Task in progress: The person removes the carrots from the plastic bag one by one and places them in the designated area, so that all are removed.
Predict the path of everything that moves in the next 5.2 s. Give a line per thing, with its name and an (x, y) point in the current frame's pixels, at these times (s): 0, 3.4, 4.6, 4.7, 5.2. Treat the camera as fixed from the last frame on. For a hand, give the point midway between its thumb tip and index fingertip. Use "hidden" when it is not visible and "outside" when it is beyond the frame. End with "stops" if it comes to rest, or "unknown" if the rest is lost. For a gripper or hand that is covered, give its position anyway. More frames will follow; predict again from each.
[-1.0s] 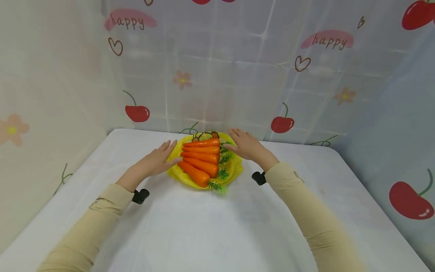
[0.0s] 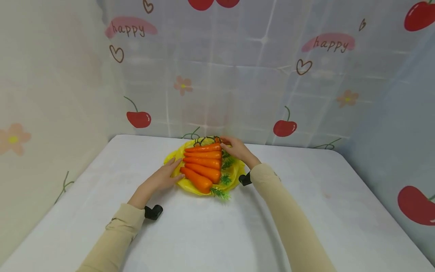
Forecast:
orange carrot with green leaves: (206, 148) (212, 146) (226, 150) (227, 149) (238, 150)
right hand: (193, 168) (225, 143) (196, 175) (196, 174) unknown

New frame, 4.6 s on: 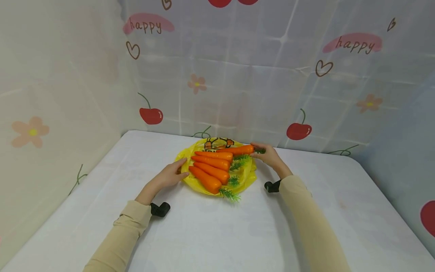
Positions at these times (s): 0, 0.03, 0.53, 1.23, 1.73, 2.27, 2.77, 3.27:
orange carrot with green leaves: (239, 150) (239, 150) (250, 151) (267, 153) (278, 159) (278, 162) stops

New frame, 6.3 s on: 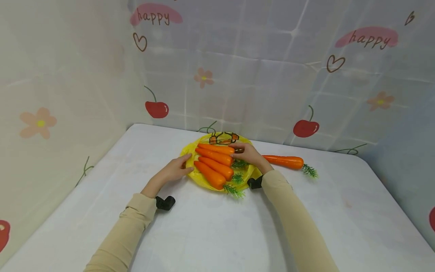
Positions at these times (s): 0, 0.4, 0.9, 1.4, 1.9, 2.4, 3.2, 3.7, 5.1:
orange carrot with green leaves: (218, 149) (220, 148) (221, 147) (224, 145) (234, 147) (244, 149) (262, 157) (272, 161) (285, 172)

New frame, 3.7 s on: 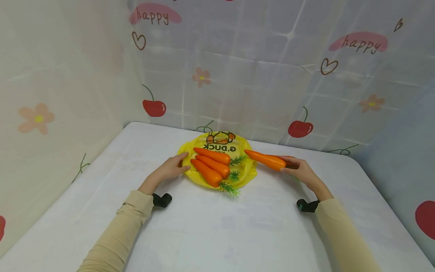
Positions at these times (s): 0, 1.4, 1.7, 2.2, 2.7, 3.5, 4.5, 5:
orange carrot with green leaves: (267, 160) (280, 171) stops
right hand: (281, 163) (295, 173) (296, 173) (298, 171) (301, 170) (277, 154) (224, 152) (222, 154)

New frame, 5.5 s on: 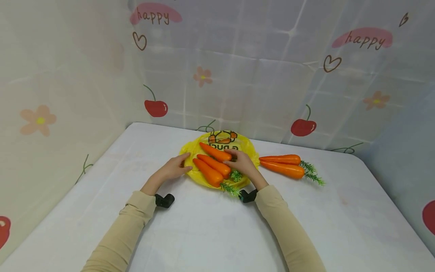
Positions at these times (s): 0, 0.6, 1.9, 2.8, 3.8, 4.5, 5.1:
orange carrot with green leaves: (217, 153) (217, 154) (218, 150) (224, 144) (242, 149) (265, 159) (278, 167)
right hand: (225, 156) (225, 157) (228, 154) (234, 149) (253, 152) (275, 162) (290, 170)

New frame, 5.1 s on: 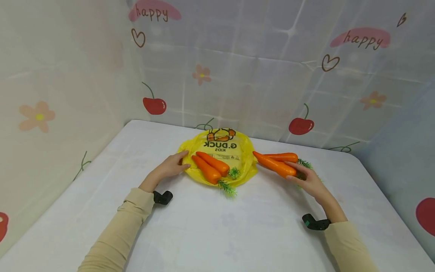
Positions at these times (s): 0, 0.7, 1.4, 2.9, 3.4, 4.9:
orange carrot with green leaves: (276, 165) (281, 175) stops
right hand: (288, 169) (294, 177) (294, 179) (291, 160) (243, 153) (222, 166)

